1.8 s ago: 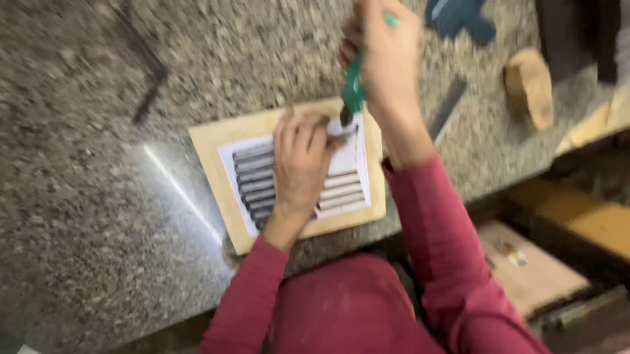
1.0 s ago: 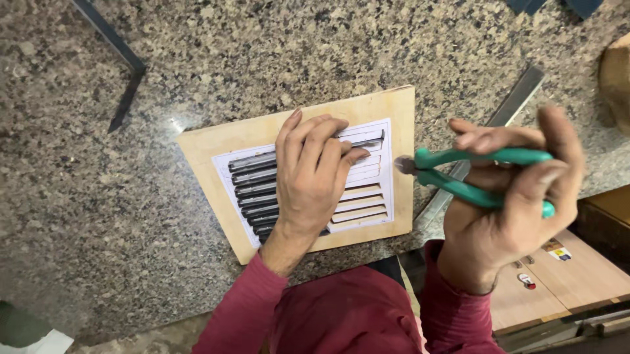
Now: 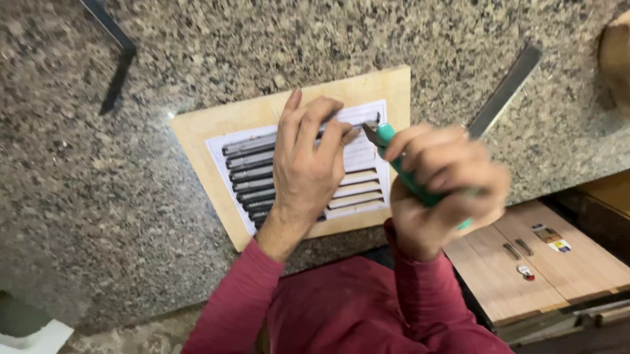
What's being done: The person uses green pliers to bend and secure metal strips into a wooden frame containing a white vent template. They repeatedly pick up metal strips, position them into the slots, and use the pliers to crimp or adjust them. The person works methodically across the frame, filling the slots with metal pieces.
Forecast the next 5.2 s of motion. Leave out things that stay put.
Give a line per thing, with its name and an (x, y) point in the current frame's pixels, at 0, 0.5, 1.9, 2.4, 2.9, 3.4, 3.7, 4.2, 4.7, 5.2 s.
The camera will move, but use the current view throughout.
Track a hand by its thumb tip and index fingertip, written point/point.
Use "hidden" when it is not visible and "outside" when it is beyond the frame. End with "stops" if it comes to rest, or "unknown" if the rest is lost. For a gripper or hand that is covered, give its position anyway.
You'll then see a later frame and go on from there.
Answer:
green-handled pliers: (406, 162) (454, 136) (396, 166) (452, 145) (432, 124) (420, 99) (395, 74) (470, 136) (437, 134) (455, 106)
blue steel strip: (354, 126) (363, 129) (356, 125) (360, 129) (353, 130) (340, 131) (340, 124) (358, 124) (350, 131) (359, 129)
left hand: (352, 131)/(344, 127) (351, 138)/(346, 132) (339, 137)/(350, 122) (349, 137)/(348, 132) (348, 136)/(345, 130) (335, 136)/(351, 127) (332, 138)/(348, 128) (339, 134)/(344, 133) (343, 147)/(341, 138) (341, 160)/(340, 151)
right hand: (479, 222)/(438, 183) (565, 162)/(575, 105) (450, 227)/(430, 187) (564, 187)/(557, 138) (519, 137)/(485, 103) (493, 70)/(457, 62) outside/(420, 22) (570, 131)/(518, 105) (504, 108)/(511, 86) (403, 159)/(401, 155)

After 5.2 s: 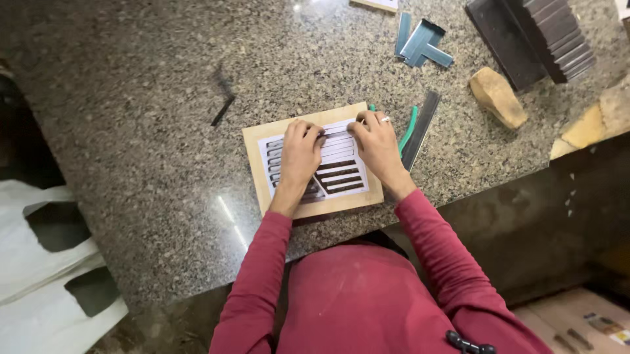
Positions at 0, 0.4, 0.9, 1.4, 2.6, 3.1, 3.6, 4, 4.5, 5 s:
blue steel strip: (336, 134) (335, 132) (336, 129) (341, 130) (248, 82) stops
blue steel strip: (438, 56) (438, 56) (438, 56) (438, 56) (438, 56) (438, 44) (446, 43) (378, 120) (343, 121) (326, 145)
left hand: (323, 142)/(321, 133) (316, 150)/(323, 138) (320, 147)/(325, 137) (319, 141)/(322, 133) (306, 132)/(289, 114) (302, 143)/(284, 130) (301, 138)/(282, 125) (298, 139)/(280, 126) (314, 147)/(310, 133) (319, 145)/(308, 127)
right hand: (357, 137)/(352, 129) (357, 140)/(352, 137) (358, 142)/(354, 138) (356, 138)/(348, 132) (439, 80)/(437, 77) (439, 59)/(450, 42) (456, 56)/(455, 42) (387, 127)/(383, 120) (353, 145)/(348, 134) (354, 157)/(341, 153)

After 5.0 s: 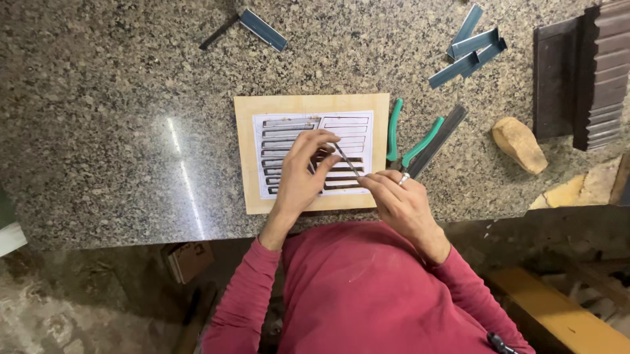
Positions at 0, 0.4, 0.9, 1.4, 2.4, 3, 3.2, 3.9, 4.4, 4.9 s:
blue steel strip: (346, 160) (360, 144) (478, 94) (488, 88) hidden (490, 92) stops
blue steel strip with bent tip: (488, 55) (488, 55) (488, 55) (488, 55) (476, 78) (361, 176) (359, 178) (357, 182) (353, 172) (348, 165)
blue steel strip: (453, 70) (453, 70) (453, 70) (453, 70) (441, 105) (427, 119) stops
left hand: (337, 155)/(333, 130) (360, 165)/(356, 137) (337, 145)/(337, 128) (330, 143)/(329, 127) (315, 144)/(315, 133) (357, 172)/(357, 156) (358, 172)/(357, 155) (355, 167)/(353, 157) (347, 163)/(343, 155) (347, 157)/(345, 147)
right hand: (373, 186)/(363, 179) (375, 177)/(371, 168) (479, 116)/(491, 106) (494, 91)/(499, 80) (470, 61)/(466, 57) (369, 159)/(371, 152) (368, 163)/(367, 153) (365, 167)/(363, 156) (352, 191)/(358, 160) (367, 178)/(364, 164)

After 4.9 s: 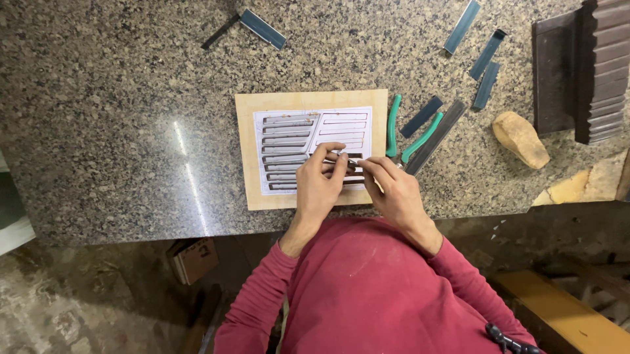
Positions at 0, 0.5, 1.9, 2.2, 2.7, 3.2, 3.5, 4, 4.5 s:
blue steel strip with bent tip: (346, 163) (447, 102) (460, 87) (460, 87) (460, 87) (460, 87) (460, 87) (460, 87) (460, 76)
blue steel strip with bent tip: (487, 54) (487, 54) (353, 132) (358, 129) (355, 130) (337, 132) (337, 132) (354, 123) (398, 58)
left hand: (345, 156)/(343, 145) (337, 147)/(335, 132) (340, 136)/(348, 129) (338, 132)/(352, 124) (338, 135)/(350, 125) (256, 113)/(259, 102) (289, 121)/(290, 112) (344, 128)/(352, 119) (384, 53)/(386, 37)
right hand: (366, 176)/(362, 162) (455, 115)/(460, 110) (394, 136)/(400, 126) (408, 138)/(410, 129) (372, 128)/(373, 120) (356, 131)/(359, 124) (357, 133)/(349, 125) (366, 132)/(363, 124) (465, 64)/(465, 61)

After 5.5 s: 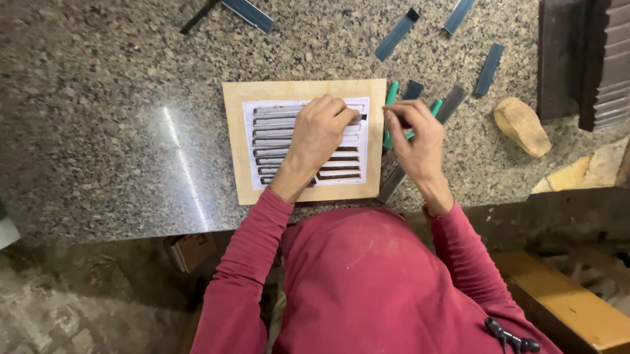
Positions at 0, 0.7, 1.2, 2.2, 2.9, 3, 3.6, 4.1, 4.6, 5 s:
green-handled pliers: (399, 120) (399, 120) (399, 120) (429, 116) (421, 171) (435, 180) (313, 127) (259, 107) stops
wooden board with white vent template: (306, 142) (306, 142) (306, 142) (264, 105) (260, 95) (275, 95) (318, 72) (318, 60) stops
blue steel strip with bent tip: (354, 118) (336, 119) (344, 118) (330, 123) stops
dark L-shaped steel strip: (212, 4) (212, 4) (212, 4) (212, 4) outside outside outside hidden hidden hidden
left hand: (346, 120)/(352, 116) (299, 114)/(299, 106) (335, 119)/(329, 106) (239, 180)/(260, 165) (221, 143)/(192, 113) (230, 135)/(206, 102) (287, 127)/(276, 106) (309, 137)/(289, 117) stops
right hand: (387, 113)/(386, 107) (355, 113)/(360, 108) (380, 106)/(390, 101) (420, 124)/(440, 97) (424, 146)/(414, 145) (435, 146)/(428, 151) (366, 100)/(360, 76) (325, 97)/(347, 57) (351, 98)/(338, 68) (355, 104)/(347, 72)

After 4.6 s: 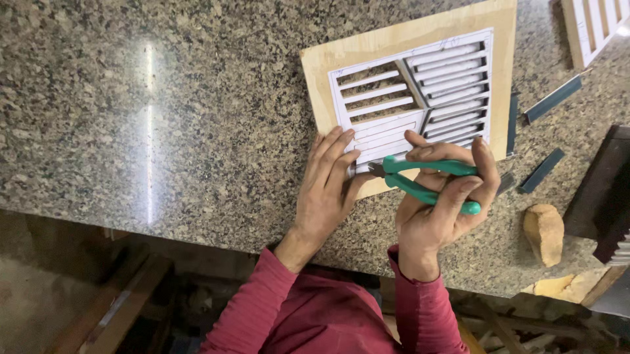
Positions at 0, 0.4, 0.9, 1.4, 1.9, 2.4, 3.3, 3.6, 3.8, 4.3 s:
green-handled pliers: (415, 177) (414, 175) (413, 173) (407, 171) (391, 141) (374, 131) (426, 180) (437, 170) (436, 170) (414, 151)
left hand: (369, 174)/(355, 152) (367, 171)/(356, 152) (368, 170)/(357, 152) (367, 169)/(355, 152) (371, 170)/(357, 157) (375, 182)/(358, 165) (373, 171)/(356, 153) stops
right hand: (475, 187)/(473, 146) (475, 195)/(481, 156) (467, 192)/(478, 153) (461, 181)/(446, 155) (428, 68)/(409, 101) (370, 35)/(361, 65) (453, 161)/(435, 147) (472, 165)/(448, 139) (492, 172)/(462, 153) (472, 134)/(439, 117)

